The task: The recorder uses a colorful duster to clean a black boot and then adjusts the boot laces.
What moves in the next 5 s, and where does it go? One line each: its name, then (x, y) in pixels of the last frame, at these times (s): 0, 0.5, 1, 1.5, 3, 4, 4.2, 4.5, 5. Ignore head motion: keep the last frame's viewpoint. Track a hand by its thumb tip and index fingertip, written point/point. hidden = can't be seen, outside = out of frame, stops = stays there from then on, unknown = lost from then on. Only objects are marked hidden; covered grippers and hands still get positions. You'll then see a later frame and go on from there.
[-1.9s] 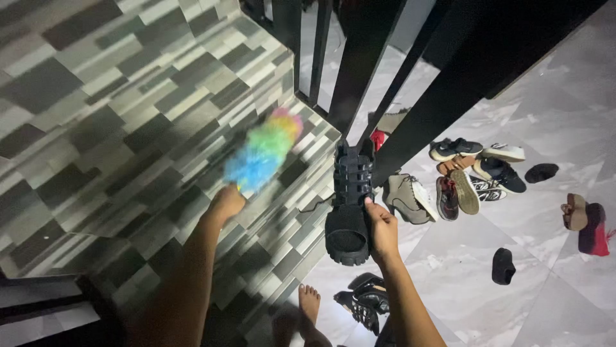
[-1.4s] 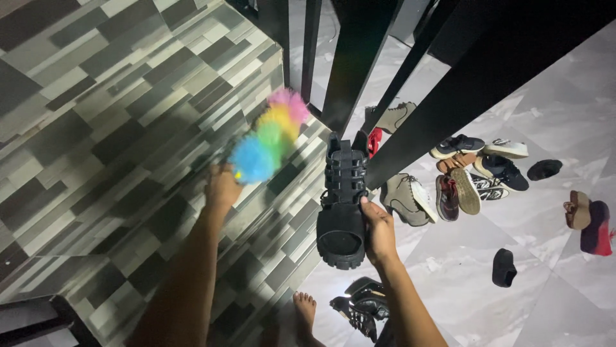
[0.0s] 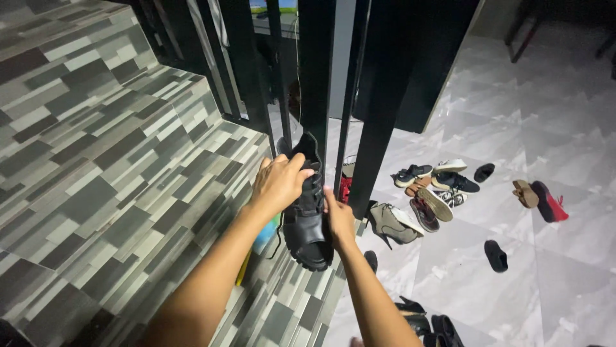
black open-toe lace-up boot: (306, 210) (285, 220) (281, 223) (302, 226) (333, 218) (328, 213) (323, 215) stops
left hand: (312, 171)/(300, 168) (281, 176)/(273, 169) (275, 186)/(267, 179) (294, 184)/(284, 175) (330, 178)/(317, 179) (316, 173)/(306, 183) (310, 174)/(299, 182) (307, 174)/(295, 182) (309, 177)/(301, 186)
right hand: (328, 189)/(324, 210) (399, 182)/(396, 188) (504, 193)/(490, 188) (408, 192)/(399, 185) (343, 217)/(348, 210) (345, 211)/(357, 210) (344, 212)/(357, 211) (341, 212)/(356, 212) (332, 208)/(344, 202)

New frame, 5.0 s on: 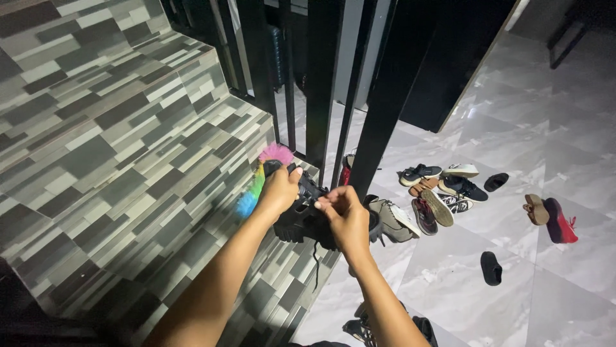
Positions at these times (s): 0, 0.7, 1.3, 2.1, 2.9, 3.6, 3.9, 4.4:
black open-toe lace-up boot: (308, 210) (316, 224) (349, 199) (337, 172) (216, 124) (303, 152) (290, 151) (312, 155)
left hand: (301, 169)/(293, 178) (308, 179)/(296, 181) (307, 197)/(323, 203) (294, 176)/(307, 172) (185, 134)/(206, 119) (280, 157)/(296, 158) (263, 156)/(277, 154) (287, 154)/(295, 151)
right hand: (318, 203)/(331, 199) (313, 208)/(318, 201) (322, 212)/(325, 206) (333, 219)/(337, 222) (373, 262)/(377, 263) (297, 186)/(297, 179) (312, 220)/(307, 210) (317, 175)/(326, 174)

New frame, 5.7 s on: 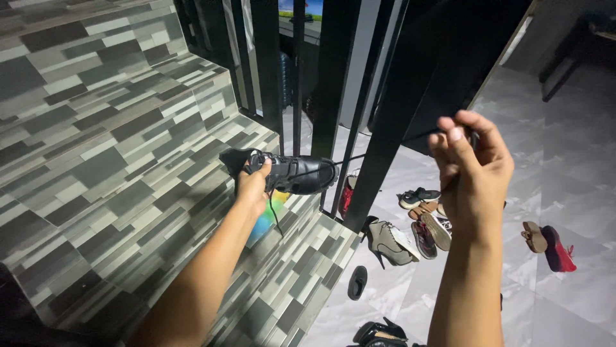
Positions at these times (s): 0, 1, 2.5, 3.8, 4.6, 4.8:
black open-toe lace-up boot: (284, 173) (239, 183) (299, 191) (305, 195) (321, 210) (324, 220)
left hand: (269, 160)/(266, 154) (224, 168)/(218, 162) (291, 171)/(293, 168) (300, 170)/(301, 168) (312, 194)/(313, 184) (312, 190)/(308, 180)
right hand: (456, 132)/(459, 117) (457, 145)/(461, 128) (319, 182)/(321, 176) (306, 179)/(314, 169) (323, 165)/(320, 171) (332, 172)/(331, 170)

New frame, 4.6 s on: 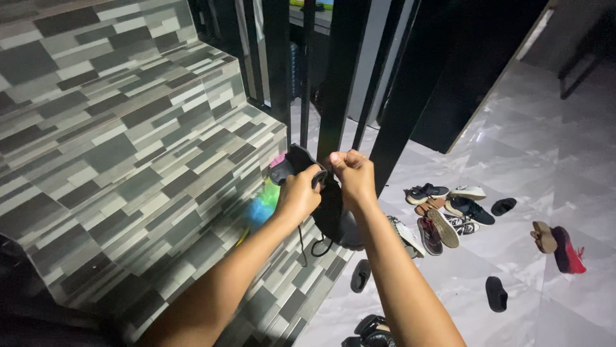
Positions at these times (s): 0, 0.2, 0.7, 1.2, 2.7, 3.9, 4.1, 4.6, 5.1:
black open-toe lace-up boot: (327, 200) (330, 211) (327, 192) (323, 195) (328, 229) (328, 179) (320, 182) (314, 185) (311, 182)
left hand: (318, 184)/(320, 174) (319, 181)/(315, 171) (328, 160)/(323, 127) (326, 160)/(317, 152) (104, 116)/(106, 115) (307, 166)/(306, 164) (313, 168)/(310, 167) (307, 171)/(305, 172) (302, 171)/(303, 172)
right hand: (330, 156)/(327, 162) (339, 163)/(339, 162) (336, 201)/(336, 175) (328, 199)/(342, 190) (348, 229)/(348, 235) (333, 199)/(329, 195) (324, 200)/(320, 195) (320, 199)/(318, 194) (313, 201)/(314, 199)

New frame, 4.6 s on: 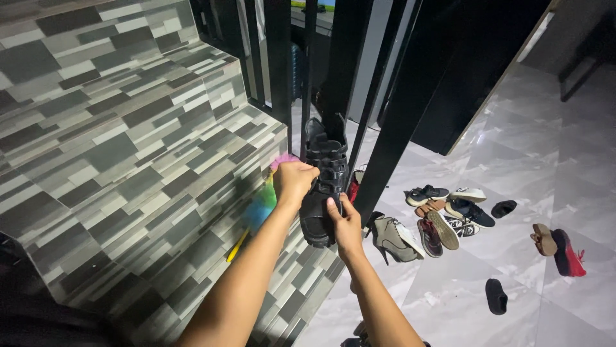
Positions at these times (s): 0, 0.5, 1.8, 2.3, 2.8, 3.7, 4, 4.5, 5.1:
black open-toe lace-up boot: (323, 185) (320, 182) (312, 182) (317, 180) (324, 194) (314, 190) (312, 185) (305, 203) (297, 209)
left hand: (316, 171)/(314, 173) (311, 171)/(312, 172) (305, 165)/(306, 156) (303, 159)/(307, 152) (314, 163)/(318, 155) (312, 157)/(310, 153) (309, 150)/(307, 144) (307, 163)/(306, 156) (306, 155)/(302, 156)
right hand: (330, 199)/(327, 194) (323, 202)/(323, 199) (310, 205)/(320, 196) (335, 179)/(347, 191) (324, 162)/(327, 148) (336, 161)/(328, 152) (322, 150)/(323, 141) (311, 159)/(314, 156) (306, 181)/(312, 157)

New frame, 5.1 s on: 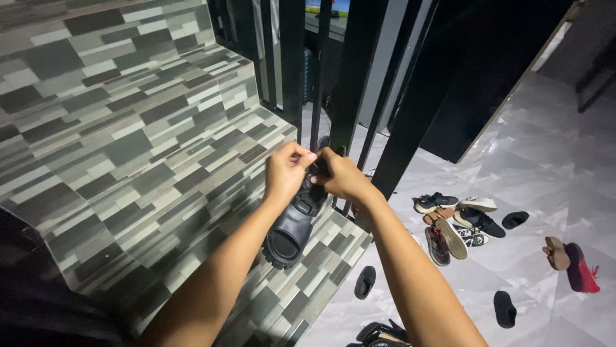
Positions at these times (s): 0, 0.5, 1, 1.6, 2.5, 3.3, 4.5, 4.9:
black open-toe lace-up boot: (302, 207) (292, 244) (299, 262) (305, 250) (309, 238) (360, 200) (328, 212) (324, 211)
left hand: (313, 154)/(309, 155) (240, 85)/(238, 82) (134, 41)/(138, 46) (303, 235)/(311, 222) (294, 192)/(277, 190) (218, 82)/(214, 91) (322, 202)/(327, 198) (335, 204)/(332, 200)
right hand: (312, 180)/(318, 157) (304, 218)/(302, 202) (317, 242)/(315, 234) (328, 224)/(327, 223) (331, 225)/(331, 212) (388, 192)/(390, 189) (351, 204)/(349, 202) (350, 205)/(349, 199)

